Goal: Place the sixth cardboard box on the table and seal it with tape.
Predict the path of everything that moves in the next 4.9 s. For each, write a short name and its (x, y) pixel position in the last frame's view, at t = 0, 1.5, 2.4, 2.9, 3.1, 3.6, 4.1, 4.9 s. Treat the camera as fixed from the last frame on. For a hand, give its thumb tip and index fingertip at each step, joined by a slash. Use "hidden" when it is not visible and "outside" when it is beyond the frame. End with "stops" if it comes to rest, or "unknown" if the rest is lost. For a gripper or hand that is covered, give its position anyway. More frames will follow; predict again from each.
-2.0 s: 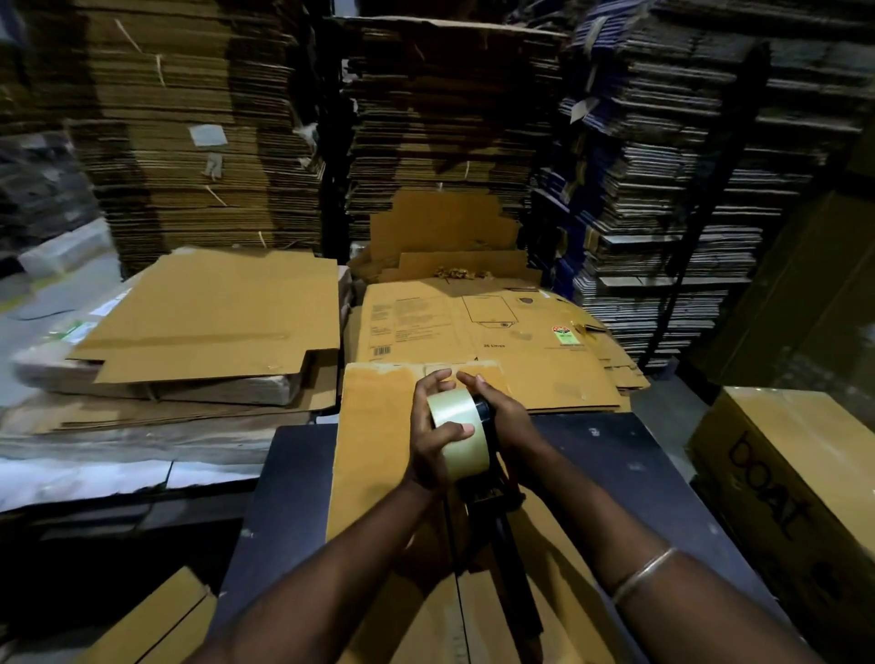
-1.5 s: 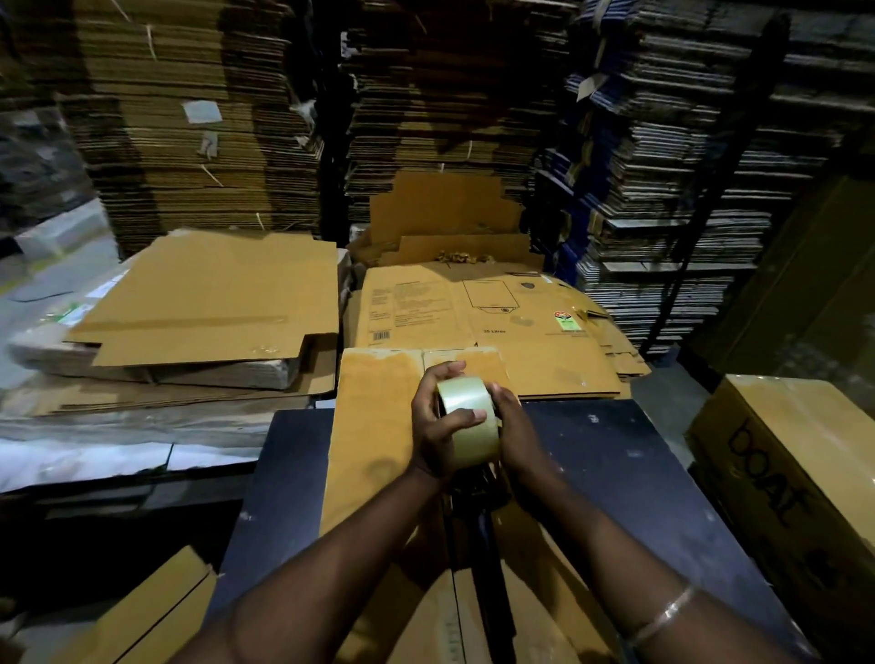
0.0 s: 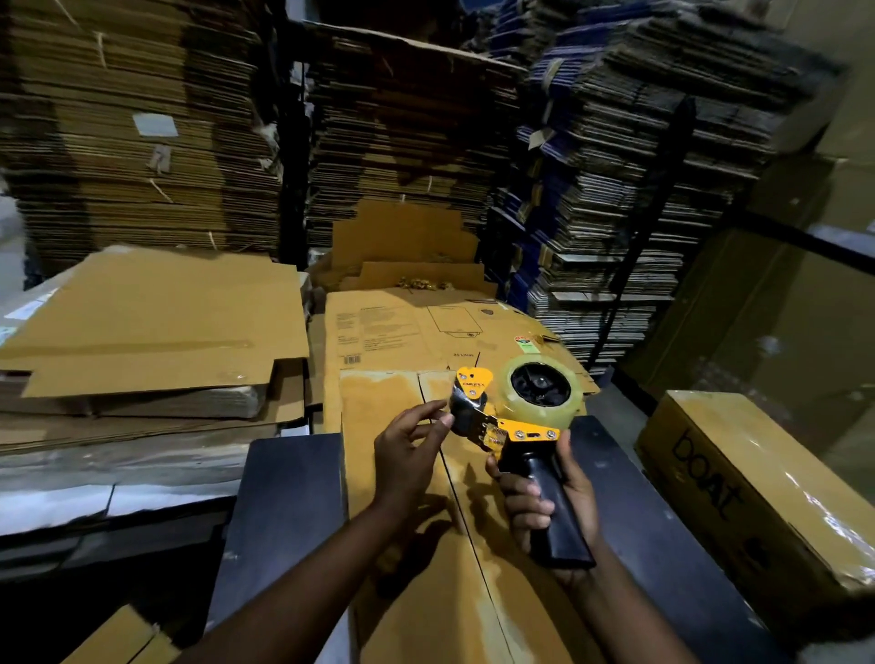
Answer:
yellow and black tape dispenser with clear tape roll: hidden (524, 439) (568, 433) hidden hidden hidden hidden hidden
left hand: (446, 420)/(445, 403) (476, 444)/(475, 448) (509, 419)/(506, 383) (503, 439)/(501, 423) (482, 421)/(487, 413) (467, 411)/(474, 407) (498, 431)/(493, 398) (430, 379)/(441, 377)

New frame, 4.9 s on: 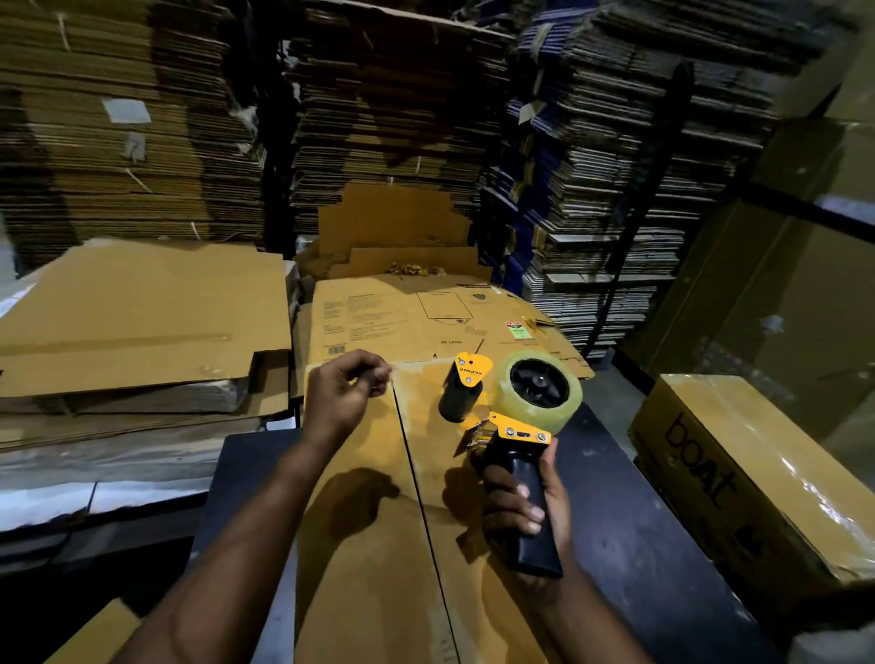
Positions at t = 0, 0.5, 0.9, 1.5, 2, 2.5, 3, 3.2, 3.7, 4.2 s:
yellow and black tape dispenser with clear tape roll: hidden hidden hidden hidden hidden (516, 445) (511, 411) (504, 398) (526, 382) (515, 390)
left hand: (384, 374)/(394, 371) (386, 391)/(391, 387) (398, 377)/(409, 375) (453, 421)/(449, 377) (476, 453)/(451, 371) (431, 420)/(445, 389) (384, 401)/(398, 391) (375, 388)/(386, 378) (331, 415)/(362, 402) (380, 362)/(410, 435)

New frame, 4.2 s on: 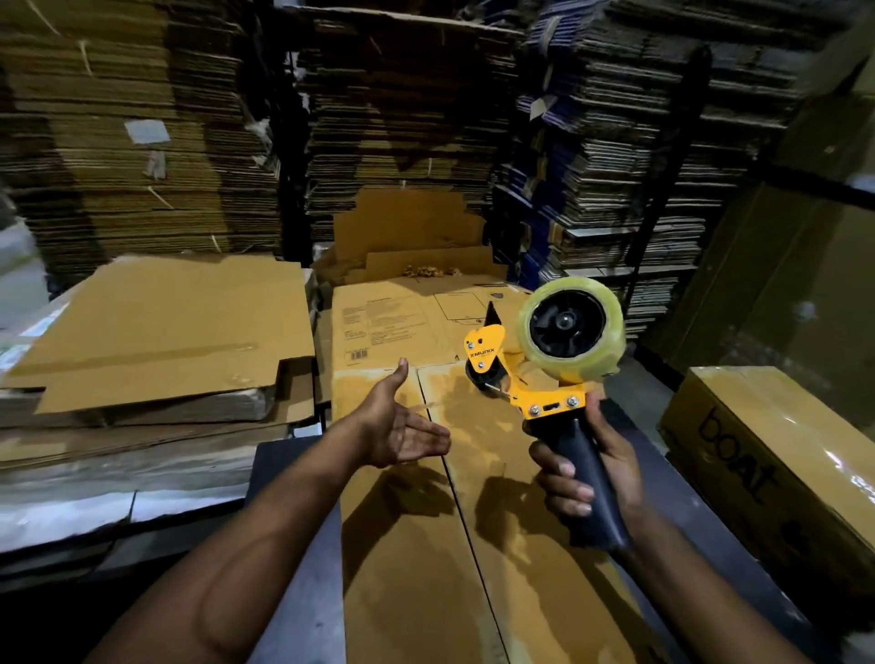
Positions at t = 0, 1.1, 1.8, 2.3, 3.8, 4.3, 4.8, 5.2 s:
yellow and black tape dispenser with clear tape roll: (556, 390) (489, 438) (459, 400) (452, 393) (464, 438) (478, 462) (477, 448) (490, 497)
left hand: (413, 366)/(446, 439) (403, 411)/(406, 409) (413, 365)/(414, 367) (410, 355)/(411, 359) (431, 354)/(421, 372) (429, 357)/(424, 351) (442, 423)/(445, 384) (452, 411)/(444, 372)
right hand: (571, 394)/(526, 428) (498, 463)/(490, 513) (457, 413)/(455, 453) (447, 405)/(442, 439) (461, 447)/(462, 491) (471, 478)/(483, 525) (473, 459)/(482, 509) (489, 515)/(501, 579)

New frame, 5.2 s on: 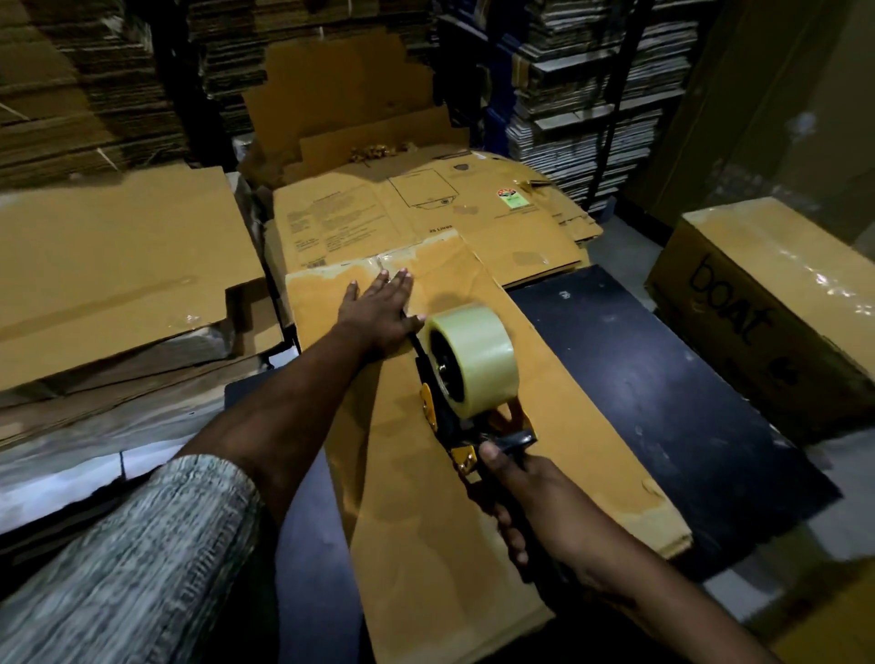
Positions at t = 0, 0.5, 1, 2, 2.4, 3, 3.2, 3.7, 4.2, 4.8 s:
yellow and black tape dispenser with clear tape roll: (477, 420) (472, 410) (496, 438) (466, 356) (489, 388) (555, 486) (548, 479) (552, 431) (580, 476) (583, 486)
brown boAt cardboard box: (455, 424) (451, 416) (441, 386) (412, 341) (410, 343) (411, 350) (405, 352) (415, 336) (420, 323) (430, 320)
left hand: (424, 317)/(407, 273) (433, 376)/(445, 347) (435, 350)/(448, 309) (425, 340)/(430, 308) (432, 338)/(429, 304) (435, 327)/(426, 291) (462, 370)/(468, 349) (470, 360)/(474, 330) (478, 363)/(476, 326) (512, 398)/(527, 386)
right hand: (478, 443)/(500, 505) (471, 432)/(495, 495) (506, 460)/(524, 516) (469, 365)/(482, 418) (503, 406)/(519, 459) (571, 525)/(586, 573) (564, 519)/(580, 570) (568, 464)/(575, 508) (609, 513)/(610, 535) (606, 529)/(591, 531)

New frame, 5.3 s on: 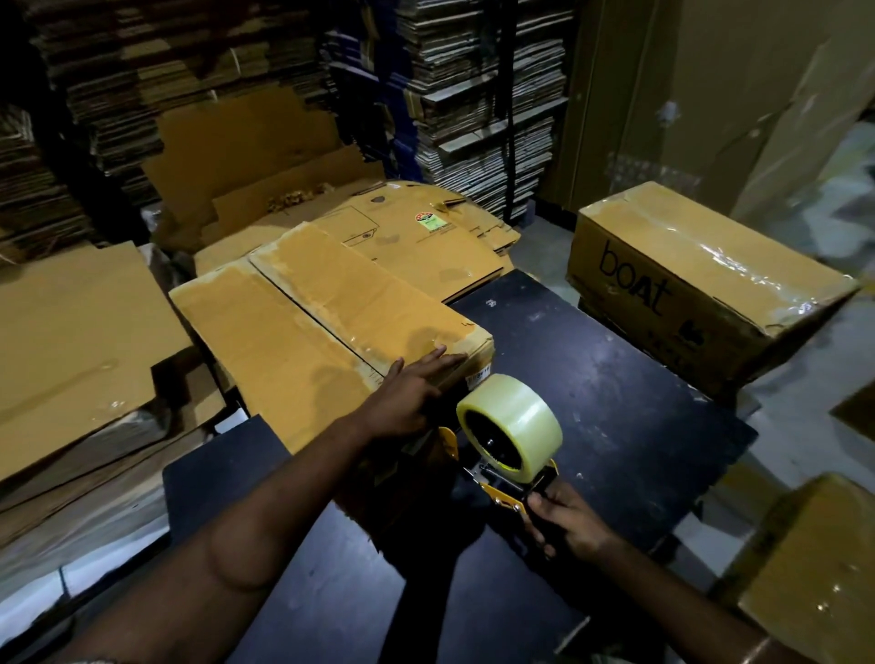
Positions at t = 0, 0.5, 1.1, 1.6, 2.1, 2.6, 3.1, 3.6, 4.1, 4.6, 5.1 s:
yellow and black tape dispenser with clear tape roll: (505, 470) (564, 455) (592, 434) (567, 387) (441, 404) (367, 410) (352, 388) (345, 397) (288, 402) (254, 403) (260, 436)
brown boAt cardboard box: (339, 353) (337, 353) (334, 351) (341, 370) (329, 421) (327, 416) (330, 418) (352, 403) (388, 361) (380, 363) (380, 363)
left hand: (437, 419)/(443, 416) (447, 417)/(446, 412) (444, 413)/(478, 354) (435, 439)/(433, 362) (367, 558)/(379, 460) (338, 511)/(308, 448) (304, 491)/(168, 564) (302, 489)/(166, 557) (269, 476)/(208, 466) (181, 460)/(256, 469) (211, 472)/(206, 481)
right hand: (524, 504)/(522, 515) (580, 487)/(572, 523) (604, 460)/(586, 497) (588, 414)/(559, 456) (462, 441)/(459, 483) (378, 444)/(400, 486) (369, 401)/(395, 455) (368, 406)/(390, 458) (308, 412)/(352, 458) (282, 419)/(336, 444) (287, 455)/(349, 471)

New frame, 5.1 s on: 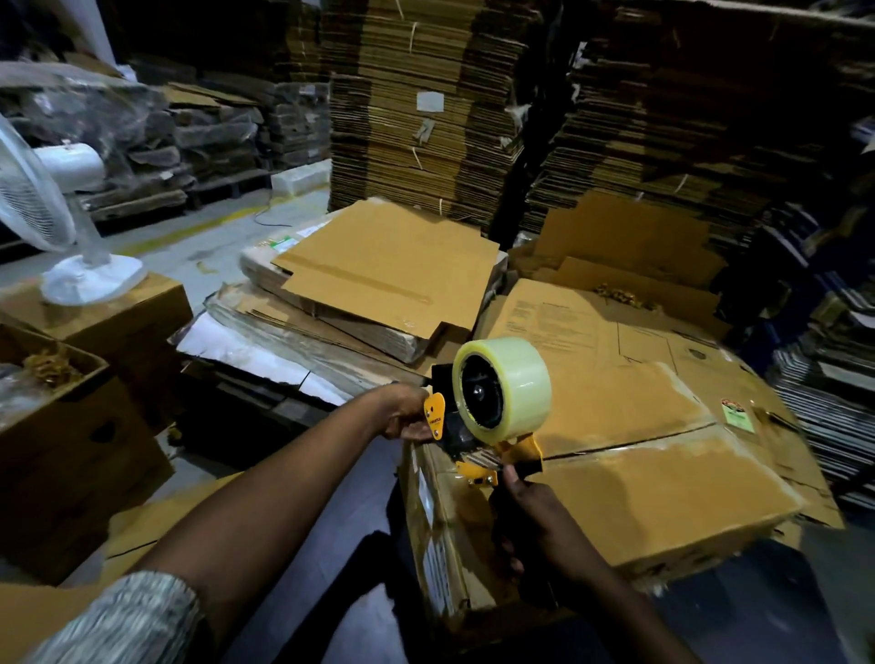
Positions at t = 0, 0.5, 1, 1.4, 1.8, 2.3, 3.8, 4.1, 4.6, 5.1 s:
yellow and black tape dispenser with clear tape roll: (496, 440) (475, 454) (465, 448) (457, 447) (457, 446) (452, 444) (501, 615) (506, 556) (502, 532) (495, 587)
brown boAt cardboard box: (588, 479) (588, 479) (588, 479) (588, 479) (588, 479) (570, 475) (570, 472) (582, 458) (580, 443) (576, 446)
left hand: (435, 419)/(433, 423) (420, 380)/(418, 378) (415, 377)/(408, 386) (420, 378)/(412, 391) (414, 375)/(402, 378) (413, 396)/(414, 402) (448, 397)/(430, 374) (469, 377)/(450, 357) (490, 414)/(466, 376) (477, 411)/(463, 381)
right hand: (502, 470)/(515, 526) (479, 483)/(481, 539) (463, 469)/(477, 535) (455, 471)/(470, 533) (456, 464)/(463, 532) (457, 462)/(474, 521) outside (503, 592)/(512, 659) (502, 565)/(509, 642) (487, 628)/outside

